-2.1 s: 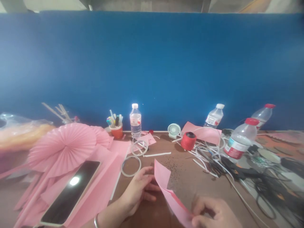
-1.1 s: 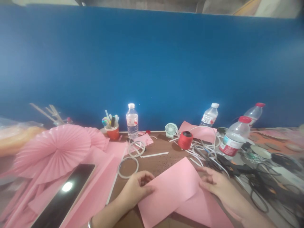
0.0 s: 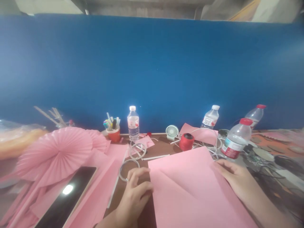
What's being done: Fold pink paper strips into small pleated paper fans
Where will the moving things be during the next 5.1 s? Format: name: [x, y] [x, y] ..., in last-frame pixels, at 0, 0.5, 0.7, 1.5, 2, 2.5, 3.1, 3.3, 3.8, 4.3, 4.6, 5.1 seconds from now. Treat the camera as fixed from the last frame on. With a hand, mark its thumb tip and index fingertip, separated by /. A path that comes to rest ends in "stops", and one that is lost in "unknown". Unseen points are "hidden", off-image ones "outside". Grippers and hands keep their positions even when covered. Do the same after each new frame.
large pink paper sheet: [190, 193] [181, 202] [188, 197] [180, 176] [181, 176] [180, 174] [181, 176] [181, 175] [183, 175] [180, 192] stops
left hand: [145, 186]/[150, 192] [159, 208]/[161, 187] [159, 207]/[156, 178] [154, 188]/[150, 169] [154, 190]/[150, 170] [155, 189]/[149, 170] [154, 191]/[155, 171] [166, 212]/[167, 186] [156, 178]/[151, 164] [162, 207]/[163, 193] [162, 207]/[159, 200] [162, 204]/[160, 198]
right hand: [212, 165]/[212, 171] [193, 194]/[176, 182] [171, 216]/[162, 185] [153, 176]/[154, 182] [156, 181]/[156, 187] [173, 205]/[168, 207] [171, 208]/[164, 178] [168, 207]/[162, 176] [170, 207]/[162, 175] [173, 182]/[168, 180] [173, 130]/[173, 123] [173, 130]/[169, 125]

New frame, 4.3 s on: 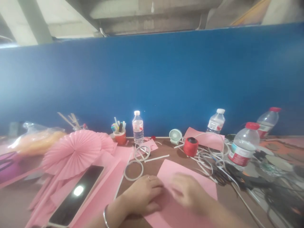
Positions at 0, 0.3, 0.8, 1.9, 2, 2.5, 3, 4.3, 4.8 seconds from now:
large pink paper sheet: [181, 196] [183, 197] [183, 197] [189, 195] [188, 192] [168, 185] [165, 189] [166, 190] [167, 195]
left hand: [162, 208]/[164, 195] [162, 208]/[160, 201] [163, 205]/[161, 200] [168, 222]/[168, 227] [166, 210]/[166, 219] [159, 166]/[160, 163] [156, 171]/[160, 177] [147, 157]/[151, 146] [153, 174]/[155, 176]
right hand: [174, 185]/[169, 183] [176, 133]/[177, 127] [176, 134]/[173, 129] [189, 153]/[183, 148] [190, 161]/[186, 163] [176, 163]/[177, 171] [170, 167]/[169, 172] [183, 162]/[180, 168] [178, 170]/[170, 171]

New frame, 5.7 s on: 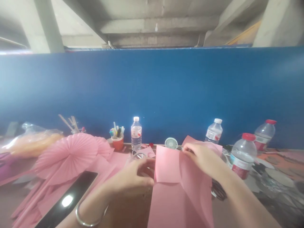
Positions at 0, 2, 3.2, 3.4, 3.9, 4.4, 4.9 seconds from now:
large pink paper sheet: [181, 190] [162, 215] [161, 222] [161, 223] [161, 223] [159, 221] [153, 219]
left hand: [152, 183]/[160, 163] outside [169, 206]/[170, 183] [168, 201]/[170, 183] [168, 200]/[169, 183] unknown
right hand: [190, 149]/[190, 157] [203, 205]/[192, 186] [185, 180]/[186, 184] [184, 181]/[186, 185] [185, 181]/[187, 185] [186, 180]/[189, 185] [184, 185]/[193, 190]

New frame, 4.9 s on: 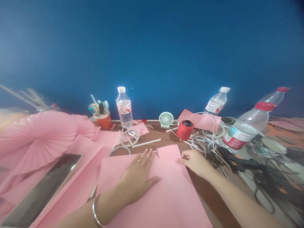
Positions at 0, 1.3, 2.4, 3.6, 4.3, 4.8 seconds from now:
large pink paper sheet: [145, 193] [140, 193] [135, 191] [129, 187] [142, 200] [147, 201]
narrow pink paper strip: [180, 187] [178, 183] [173, 165] [174, 167] [176, 146] [170, 147]
right hand: [177, 160]/[186, 164] [177, 161]/[186, 166] [179, 168]/[189, 170] [189, 179]/[194, 183] [187, 149]/[189, 155] [177, 161]/[177, 141]

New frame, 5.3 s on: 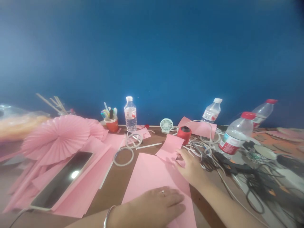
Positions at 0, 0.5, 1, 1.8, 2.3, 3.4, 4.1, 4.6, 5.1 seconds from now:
large pink paper sheet: [158, 193] [156, 189] [150, 192] [163, 191] [159, 167] [160, 172] [166, 172] [162, 166] [161, 161]
narrow pink paper strip: [170, 151] [171, 150] [150, 148] [140, 138] [137, 140] stops
left hand: [178, 221]/[187, 208] [172, 212]/[181, 193] [139, 150]/[142, 149] [138, 156]/[145, 141] [138, 154]/[143, 156] [147, 175]/[157, 162] [154, 172]/[161, 158] [151, 169]/[159, 159] [147, 165]/[156, 162]
right hand: [178, 160]/[175, 152] [174, 163]/[169, 161] [170, 168]/[168, 156] [178, 160]/[176, 161] [184, 158]/[179, 155] [174, 175]/[168, 162] [176, 165]/[171, 155] [171, 178]/[164, 162] [173, 169]/[162, 163]

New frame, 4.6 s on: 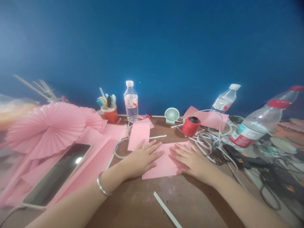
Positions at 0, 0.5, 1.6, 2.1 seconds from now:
large pink paper sheet: [167, 160] [167, 154] stops
left hand: [156, 163]/[165, 152] [151, 158]/[161, 156] [146, 154]/[158, 150] [148, 155]/[159, 151]
right hand: [177, 172]/[169, 154] [180, 162]/[168, 157] [178, 166]/[168, 161] [178, 166]/[167, 163]

